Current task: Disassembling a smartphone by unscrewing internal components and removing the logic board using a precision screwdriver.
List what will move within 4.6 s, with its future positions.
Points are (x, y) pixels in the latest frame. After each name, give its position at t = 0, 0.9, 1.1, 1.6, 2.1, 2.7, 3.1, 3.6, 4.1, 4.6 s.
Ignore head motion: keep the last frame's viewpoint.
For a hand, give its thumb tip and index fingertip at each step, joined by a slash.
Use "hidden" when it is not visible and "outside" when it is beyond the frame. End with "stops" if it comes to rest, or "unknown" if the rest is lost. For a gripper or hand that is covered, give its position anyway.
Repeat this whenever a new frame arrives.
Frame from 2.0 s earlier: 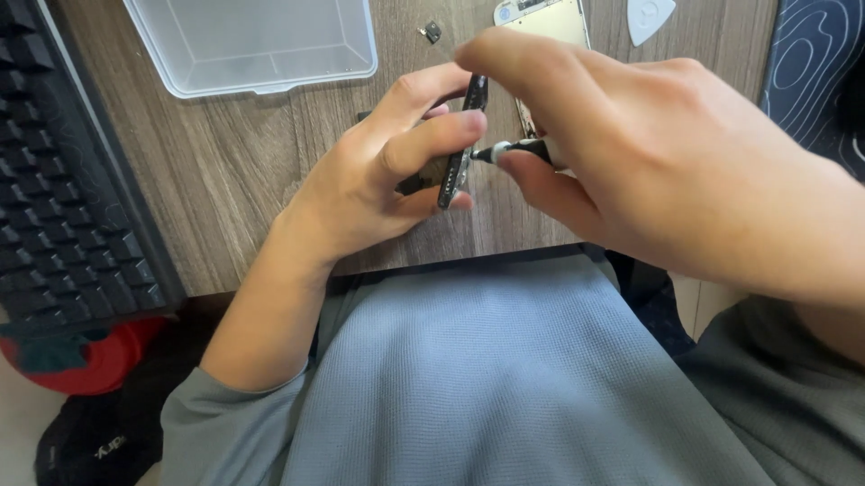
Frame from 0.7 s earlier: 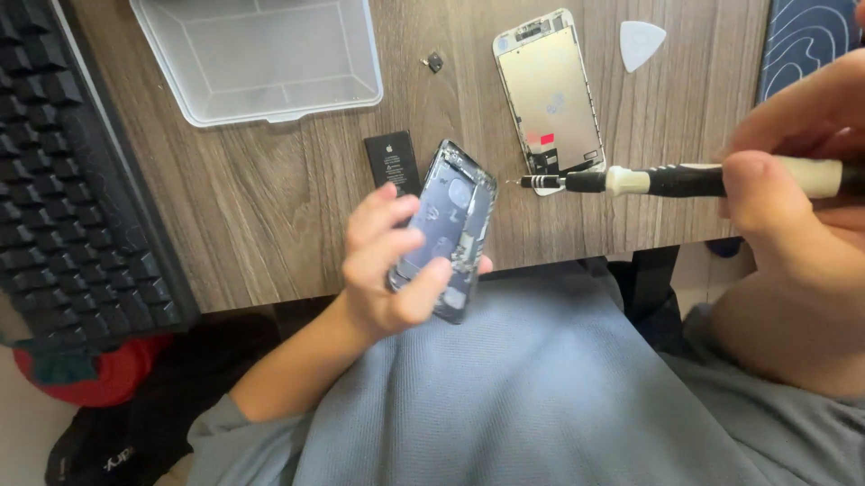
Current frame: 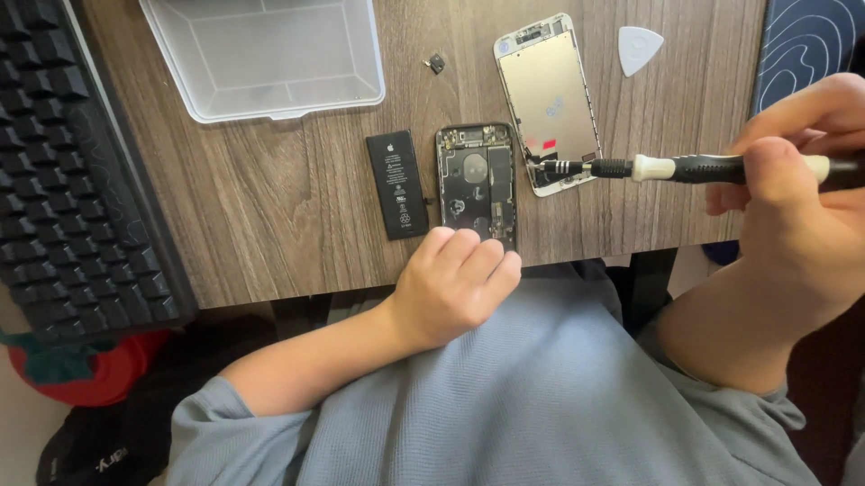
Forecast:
black phone chassis: (477, 196) (466, 181) (466, 181) (466, 181) (472, 182) (470, 185) (478, 217) (485, 193) (478, 184) (418, 180)
black and white precision screwdriver: (696, 169) (641, 181) (643, 179) (642, 158) (664, 123) (676, 142) (651, 164) (590, 143) (581, 146) (595, 147)
left hand: (498, 249)/(502, 263) (479, 184)/(473, 191) (465, 185)/(451, 199) (345, 81)/(329, 77) (495, 225)/(491, 168) (470, 250)/(476, 246) (493, 290)/(496, 281) (499, 252)/(506, 243) (491, 236)/(495, 229) (437, 253)/(409, 214)
right hand: (759, 130)/(736, 157) (690, 137)/(771, 48) (698, 138)/(780, 43) (685, 116)/(773, 26) (714, 117)/(754, 92) (742, 161)/(761, 144) (714, 188)/(748, 167) (612, 150)/(658, 136) (606, 152)/(644, 143) (647, 150)/(684, 135)

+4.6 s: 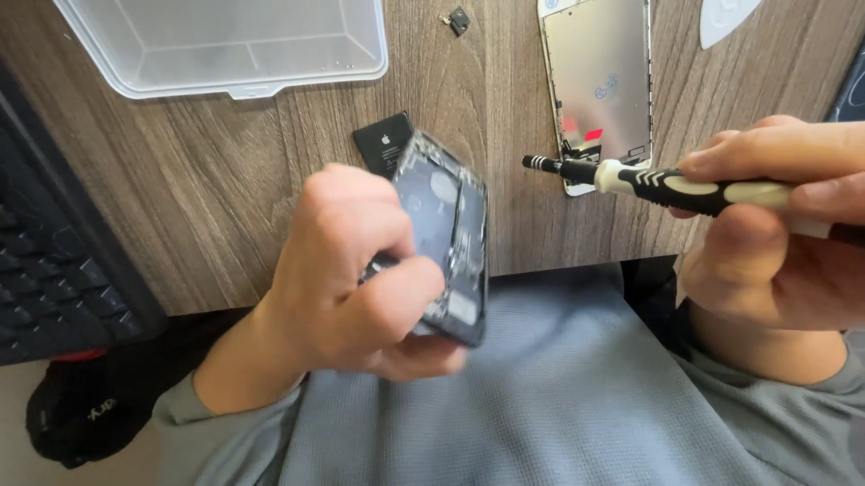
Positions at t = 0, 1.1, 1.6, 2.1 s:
black phone chassis: (439, 236) (476, 240) (488, 234) (482, 227)
black and white precision screwdriver: (676, 189) (627, 218) (597, 221) (566, 238)
left hand: (466, 342)/(425, 277) (543, 245)/(567, 252) (528, 238)/(560, 251) (510, 237)/(532, 235)
right hand: (762, 215)/(812, 194) (676, 243)/(726, 233) (627, 243)/(658, 233) (564, 269)/(592, 250)

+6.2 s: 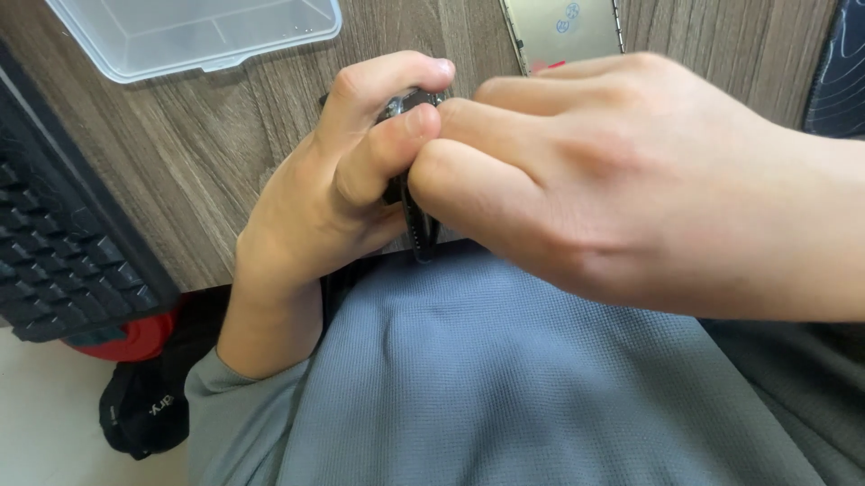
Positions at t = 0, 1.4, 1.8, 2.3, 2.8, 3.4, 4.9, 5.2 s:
black and white precision screwdriver: hidden hidden hidden hidden hidden hidden (501, 150) (487, 161)
left hand: (446, 164)/(431, 114) (458, 186)/(427, 112) (442, 166)/(427, 115) (465, 191)/(423, 115) (459, 205)/(425, 113) (463, 193)/(425, 111) (449, 194)/(413, 125) (448, 192)/(413, 125)
right hand: (741, 125)/(760, 167) (440, 153)/(487, 169) (471, 150)/(486, 178) (475, 148)/(495, 164) (416, 171)/(504, 163) (469, 156)/(484, 149) (501, 144)/(503, 133) (511, 148)/(482, 141)

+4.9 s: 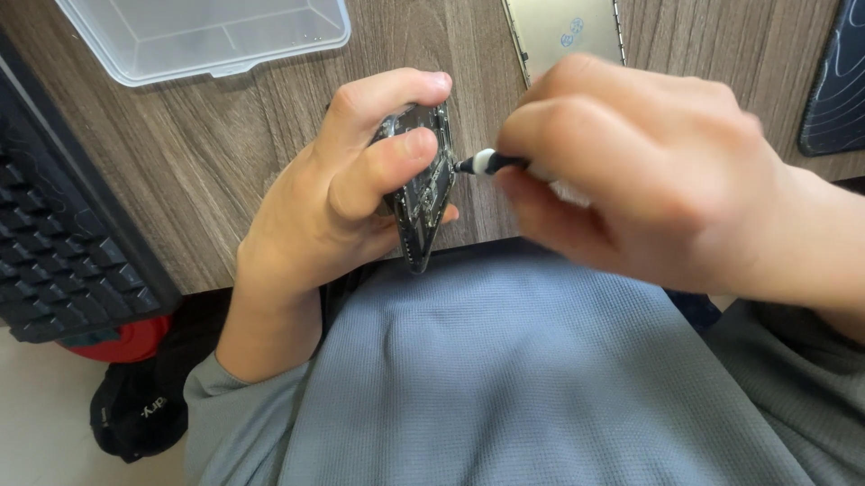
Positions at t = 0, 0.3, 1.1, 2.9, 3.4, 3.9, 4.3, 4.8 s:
black phone chassis: (423, 185) (423, 185) (422, 185) (471, 152) stops
black and white precision screwdriver: (511, 163) (497, 175) (516, 157) (778, 124) (736, 121) (692, 144) (708, 141) (789, 64)
left hand: (457, 205)/(429, 140) (457, 202)/(429, 139) (458, 206)/(427, 142) (510, 222)/(498, 241) (496, 226)/(484, 208) (495, 186)/(488, 163) (458, 166)/(456, 175) (266, 14)/(246, 42)
right hand: (511, 158)/(513, 147) (521, 163)/(494, 155) (507, 157)/(513, 137) (854, 105)/(846, 131) (855, 92)/(832, 81) (797, 107)/(780, 107) (814, 105)/(796, 103) outside/(825, 54)

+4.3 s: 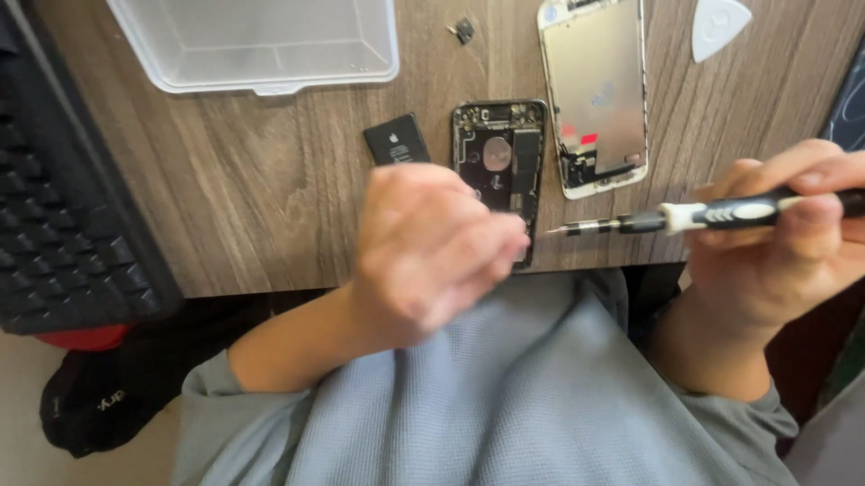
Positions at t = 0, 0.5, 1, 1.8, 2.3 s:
black and white precision screwdriver: (723, 213) (793, 150) (798, 140) (808, 92) (779, 95)
left hand: (508, 219)/(503, 225) (326, 44)/(307, 70) (326, 46)/(307, 60) (226, 95)/(181, 60) (222, 89)/(217, 98)
right hand: (823, 199)/(803, 190) outside/(824, 145) outside/(829, 137) outside/(856, 103) (790, 117)/(813, 106)

